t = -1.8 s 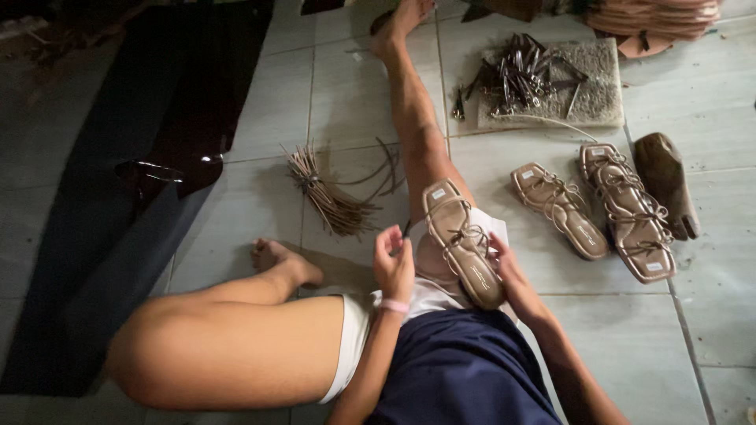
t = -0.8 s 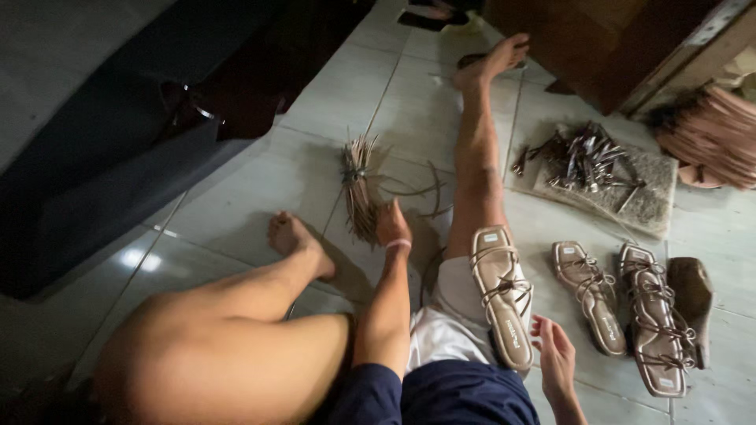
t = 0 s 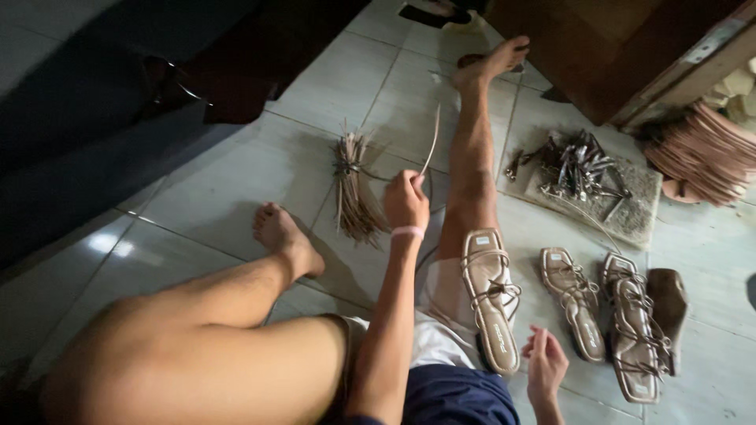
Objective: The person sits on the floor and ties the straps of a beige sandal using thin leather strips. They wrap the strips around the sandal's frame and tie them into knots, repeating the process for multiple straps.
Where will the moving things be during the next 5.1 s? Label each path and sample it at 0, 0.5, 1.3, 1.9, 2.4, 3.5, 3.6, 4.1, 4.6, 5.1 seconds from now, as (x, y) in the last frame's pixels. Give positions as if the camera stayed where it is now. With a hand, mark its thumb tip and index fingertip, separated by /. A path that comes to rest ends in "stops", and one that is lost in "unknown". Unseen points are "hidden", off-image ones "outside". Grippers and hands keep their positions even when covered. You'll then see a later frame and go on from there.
beige strappy sandal: (490, 301) (490, 301) (473, 313) (479, 312) (479, 311) (486, 309) (485, 308) (484, 309) (485, 311) (492, 316)
thin brown leather strip: (428, 159) (545, 354) (477, 287) (501, 236) (489, 233) (490, 263) (489, 267) (486, 289) (486, 295) (497, 310)
left hand: (422, 180)/(419, 178) (498, 315)/(509, 305) (455, 281)/(456, 274) (458, 285)/(478, 265) (468, 288)/(479, 283) (471, 267)/(472, 261) (475, 271)/(476, 265) (464, 264)/(464, 263) (469, 273)/(470, 271) (469, 281)/(471, 283)
right hand: (540, 326)/(530, 323) (556, 342)/(517, 329) (539, 348)/(532, 332) (538, 224)/(532, 213) (510, 220)/(506, 215) (519, 291)/(508, 271) (514, 292)/(504, 276) (515, 327)/(504, 313) (519, 340)/(508, 321) (539, 354)/(536, 343)

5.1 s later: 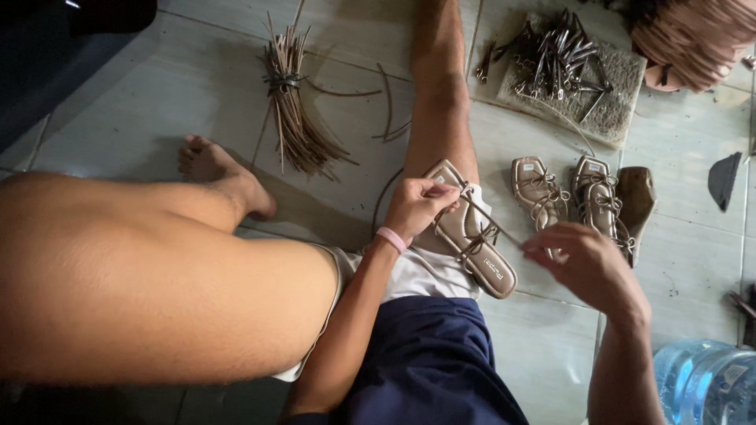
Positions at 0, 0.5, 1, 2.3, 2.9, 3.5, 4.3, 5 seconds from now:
beige strappy sandal: (471, 229) (469, 226) (465, 218) (469, 230) (467, 218) (457, 211) (452, 214) (452, 216)
thin brown leather strip: (487, 217) (463, 215) (475, 203) (463, 164) (460, 134) (434, 182) (427, 189) (425, 188)
left hand: (458, 191)/(460, 193) (454, 203)/(453, 200) (451, 202)/(448, 205) (460, 170)/(455, 172) (467, 158)/(466, 156) (461, 238)/(442, 203) (451, 237)/(445, 232) (450, 238)/(444, 233)
right hand: (528, 255)/(526, 245) (447, 240)/(451, 238) (474, 231)/(482, 228) (483, 241)/(488, 205) (478, 230)/(475, 199) (467, 223)/(459, 205) stops

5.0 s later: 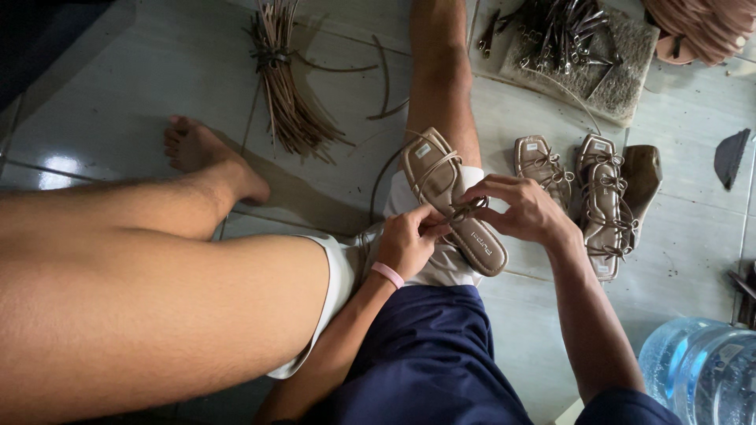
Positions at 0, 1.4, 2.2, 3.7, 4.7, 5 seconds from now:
beige strappy sandal: (454, 202) (465, 207) (463, 217) (458, 205) stops
thin brown leather strip: (425, 171) (439, 167) (402, 121) (486, 173) (464, 164) (466, 176)
left hand: (451, 226)/(444, 220) (430, 198)/(432, 185) (438, 187)/(449, 168) (443, 171)/(441, 167) (447, 176)/(449, 169) (443, 167)/(441, 168)
right hand: (470, 215)/(463, 197) (457, 145)/(454, 127) (414, 141)/(414, 128) (464, 170)/(458, 160) (489, 182)/(479, 173) (491, 195)/(481, 179)

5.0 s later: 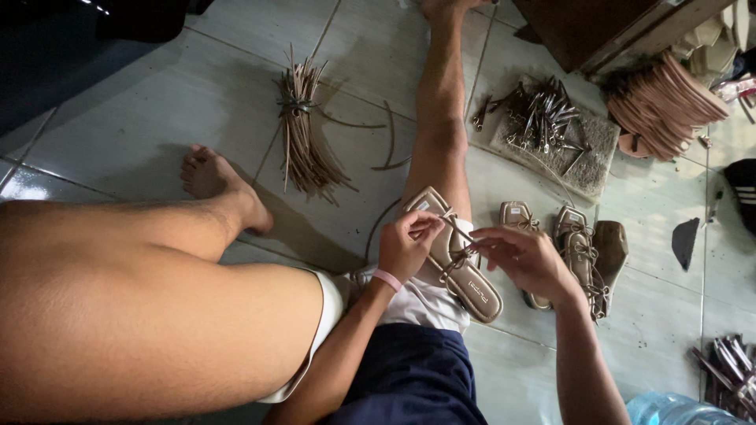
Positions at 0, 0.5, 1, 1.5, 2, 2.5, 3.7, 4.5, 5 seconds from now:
thin brown leather strip: (461, 231) (473, 244) (463, 235) (453, 246) (451, 243) (461, 241) (456, 207) (468, 225) (449, 246)
left hand: (440, 222)/(438, 222) (436, 227)/(430, 231) (441, 236)/(436, 236) (441, 236)/(436, 239) (442, 236)/(437, 237) (443, 237)/(441, 232) (449, 246)/(444, 240) (434, 234)/(431, 234) (436, 236)/(434, 235)
right hand: (483, 251)/(474, 235) (513, 266)/(511, 255) (460, 264)/(464, 259) (446, 270)/(455, 272) (437, 269)/(446, 270) (443, 267)/(456, 266) (470, 239)/(475, 230) (515, 258)/(514, 248) (445, 265)/(449, 264)

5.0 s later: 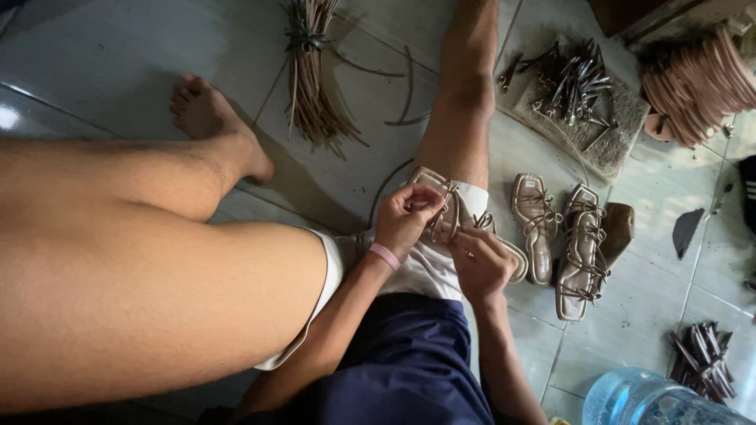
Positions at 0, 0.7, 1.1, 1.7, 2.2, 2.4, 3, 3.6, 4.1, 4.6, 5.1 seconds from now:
thin brown leather strip: (456, 213) (452, 211) (460, 211) (459, 204) (481, 224) (480, 202) (455, 208) (450, 209) (438, 203) (436, 204) (444, 204)
right hand: (449, 233)/(454, 233) (446, 226)/(445, 228) (462, 224)/(465, 209) (466, 211)/(465, 204) (517, 233)/(519, 229) (517, 220)/(524, 208) (459, 221)/(462, 209) (468, 222)/(461, 210) (443, 218)/(445, 198) (441, 214)/(440, 197) (439, 219)/(448, 190)

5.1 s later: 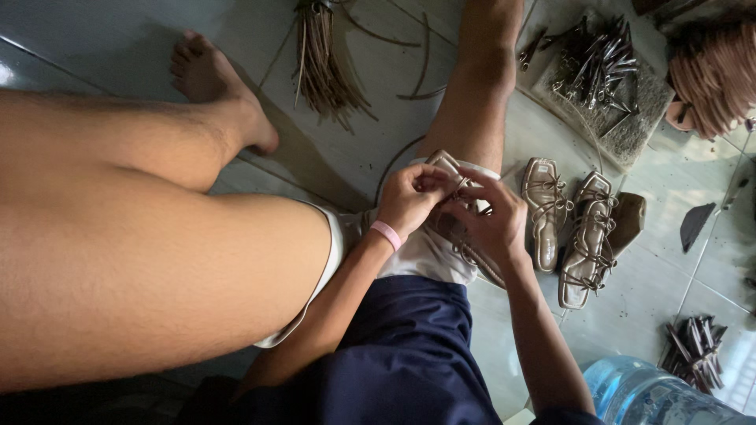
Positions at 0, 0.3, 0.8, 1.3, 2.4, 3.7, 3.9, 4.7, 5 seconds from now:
thin brown leather strip: (456, 189) (479, 183) (473, 190) (461, 187) (466, 185) (478, 193) (500, 189) (504, 198) (487, 202)
left hand: (452, 185)/(449, 179) (456, 188)/(452, 176) (454, 187)/(451, 174) (445, 181)/(433, 175) (467, 195)/(470, 175) (470, 193)/(461, 173) (469, 194)/(459, 171) (465, 190)/(474, 172) (463, 188)/(469, 169)
right hand: (450, 204)/(462, 175) (458, 201)/(463, 189) (458, 199)/(470, 169) (473, 197)/(468, 195) (479, 199)/(475, 190) (500, 201)/(504, 195) (524, 212)/(527, 206) (548, 195)/(552, 168) (514, 181)/(516, 171)

